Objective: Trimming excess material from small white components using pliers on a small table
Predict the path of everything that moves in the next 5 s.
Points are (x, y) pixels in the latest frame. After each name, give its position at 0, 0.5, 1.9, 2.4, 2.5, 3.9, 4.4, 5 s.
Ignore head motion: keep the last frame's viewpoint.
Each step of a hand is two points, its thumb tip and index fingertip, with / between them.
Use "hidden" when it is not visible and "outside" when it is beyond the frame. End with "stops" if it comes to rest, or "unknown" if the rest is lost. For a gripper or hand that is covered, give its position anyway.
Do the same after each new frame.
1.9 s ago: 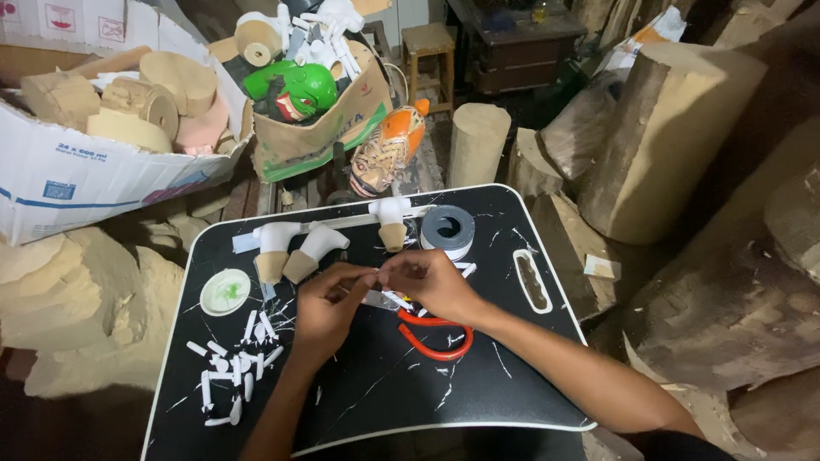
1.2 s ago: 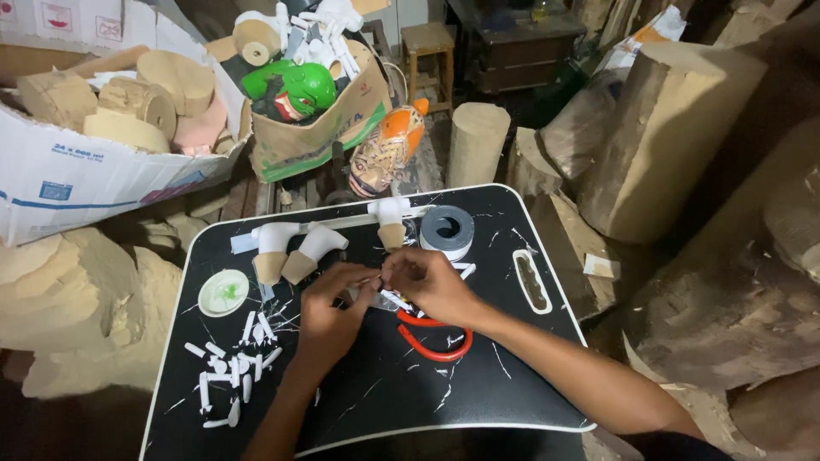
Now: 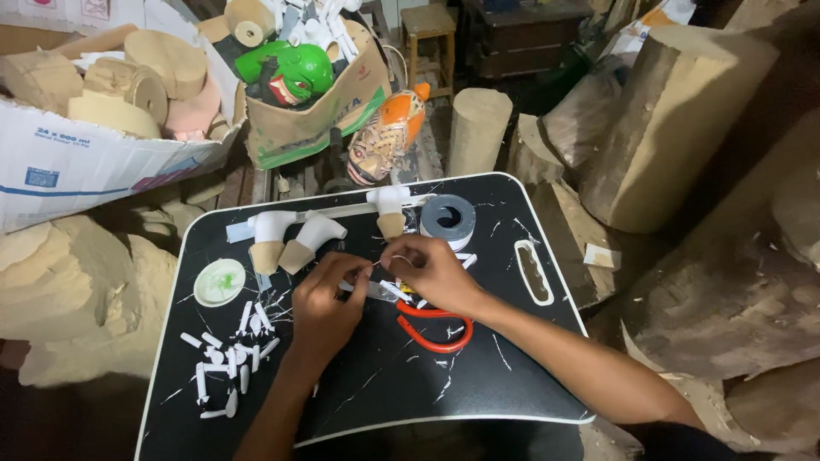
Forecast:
left hand: (365, 267)/(370, 265) (359, 263)/(361, 265) (371, 272)/(377, 268) (349, 258)/(349, 262) (352, 260)/(354, 264) (371, 278)/(370, 276) (369, 272)/(374, 267) (375, 276)/(379, 269)
right hand: (389, 265)/(379, 262) (395, 261)/(386, 258) (381, 273)/(376, 260) (389, 266)/(383, 262) (390, 266)/(383, 263) (383, 277)/(379, 273) (389, 272)/(377, 273) (384, 280)/(375, 280)

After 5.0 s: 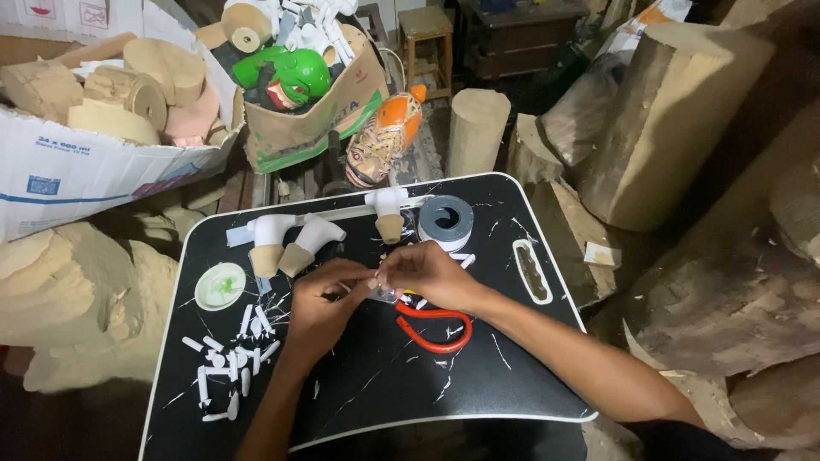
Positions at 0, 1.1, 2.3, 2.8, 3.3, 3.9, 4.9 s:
thin white string: (378, 273) (370, 273) (373, 268) (379, 267) (365, 250) (356, 274) (385, 268)
left hand: (373, 276)/(377, 269) (364, 284)/(363, 272) (368, 275)/(363, 263) (372, 283)/(373, 272) (352, 265)/(354, 256) (330, 255)/(329, 247) (388, 279)/(387, 270)
right hand: (382, 280)/(373, 280) (377, 269)/(370, 262) (386, 269)/(375, 262) (396, 263)/(386, 258) (395, 252)/(380, 248) (396, 286)/(398, 279) (393, 264)/(388, 261)

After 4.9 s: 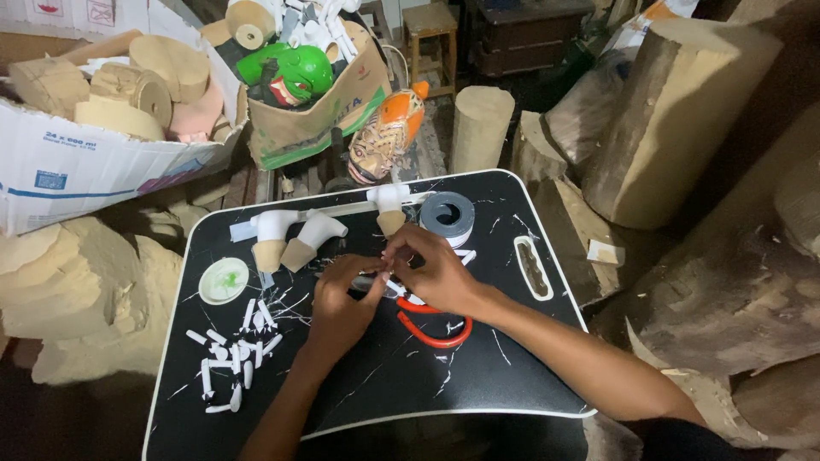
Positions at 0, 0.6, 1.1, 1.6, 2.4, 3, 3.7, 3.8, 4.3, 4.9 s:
thin white string: (386, 262) (405, 242) (399, 236) (373, 259) (372, 257) (375, 263) stops
small white jointed pieces: (395, 284) (390, 284) (376, 275) (376, 274) (369, 265) (367, 267) stops
left hand: (389, 274)/(387, 265) (378, 277)/(380, 276) (365, 263)/(363, 262) (365, 266)/(368, 262) (360, 262)/(363, 262) (375, 267)/(374, 257) (370, 270)/(366, 265) (371, 269)/(367, 264) (369, 270)/(365, 258) (364, 265)/(371, 253)
right hand: (394, 259)/(388, 256) (441, 211)/(436, 216) (437, 206)/(438, 189) (377, 265)/(374, 261) (384, 263)/(376, 260) (381, 258)/(376, 259) (381, 258)/(377, 257) (384, 261)/(380, 259) (386, 259)/(381, 256) (391, 261)/(384, 259)

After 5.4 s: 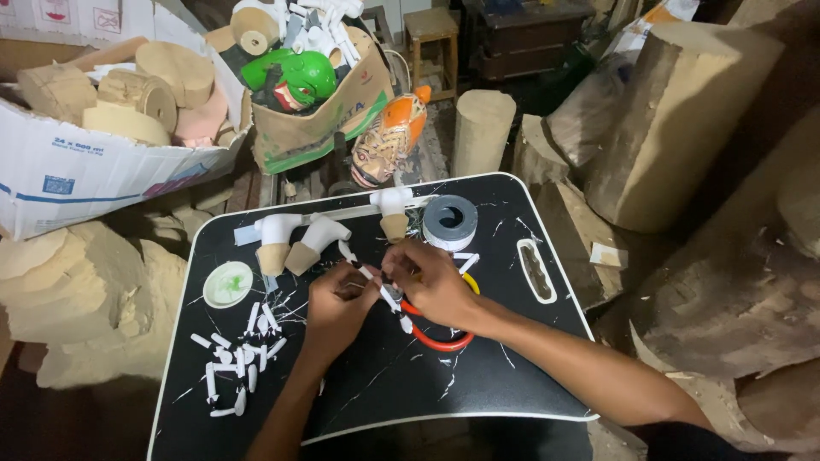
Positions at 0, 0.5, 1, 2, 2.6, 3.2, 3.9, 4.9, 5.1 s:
left hand: (380, 279)/(376, 278) (383, 287)/(384, 280) (378, 280)/(374, 279) (364, 276)/(364, 274) (364, 276)/(363, 272) (370, 274)/(370, 272) (385, 275)/(374, 275) (384, 282)/(378, 290) (381, 283)/(378, 279)
right hand: (390, 264)/(385, 263) (391, 263)/(384, 260) (391, 261)/(386, 259) (389, 258)/(386, 256) (394, 254)/(390, 252) (384, 274)/(378, 271) (385, 276)/(381, 269) (379, 275)/(383, 277) (378, 278)/(383, 275)

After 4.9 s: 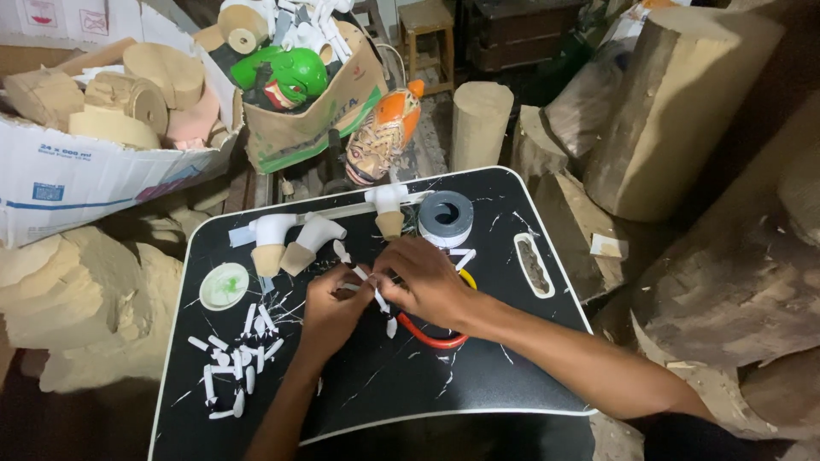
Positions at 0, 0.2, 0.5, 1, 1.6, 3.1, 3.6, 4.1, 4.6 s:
right hand: (373, 273)/(377, 275) (373, 276)/(378, 273) (374, 272)/(380, 267) (374, 267)/(375, 262) (378, 279)/(374, 272) (382, 280)/(375, 273) stops

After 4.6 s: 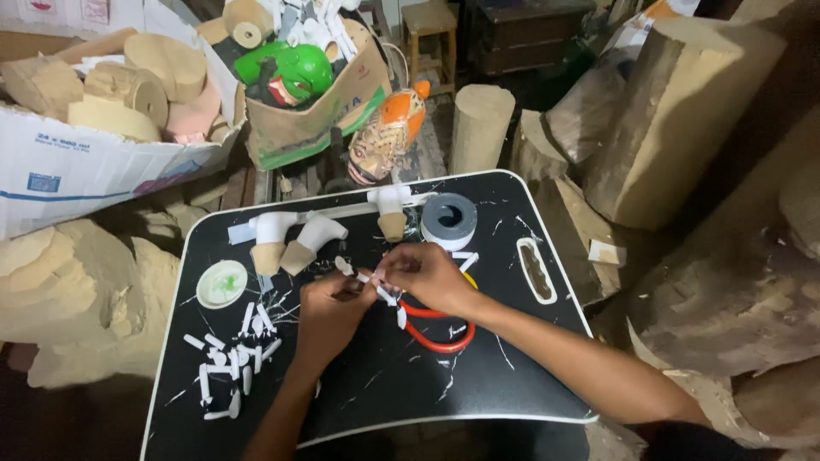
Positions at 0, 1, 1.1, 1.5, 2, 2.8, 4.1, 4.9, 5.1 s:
thin white string: (379, 272) (378, 264) (376, 263) (382, 268) (379, 273) hidden (386, 267) (389, 263) (392, 261)
small white jointed pieces: (374, 284) (362, 274) (360, 270) (366, 280) (373, 286) (377, 295) (380, 292) (366, 299) (380, 281)
left hand: (382, 281)/(378, 282) (371, 272)/(367, 261) (365, 269)/(358, 254) (365, 269)/(357, 259) (371, 280)/(375, 272) (386, 287)/(390, 281) (384, 288)/(383, 269) (386, 294)/(383, 282) (376, 291)/(383, 283)
right hand: (385, 277)/(375, 269) (395, 263)/(382, 267) (396, 260)/(384, 263) (396, 258)/(383, 259) (398, 265)/(381, 265) (388, 271)/(375, 268) (396, 263)/(382, 255) (404, 247)/(393, 239) (405, 245)/(395, 237)

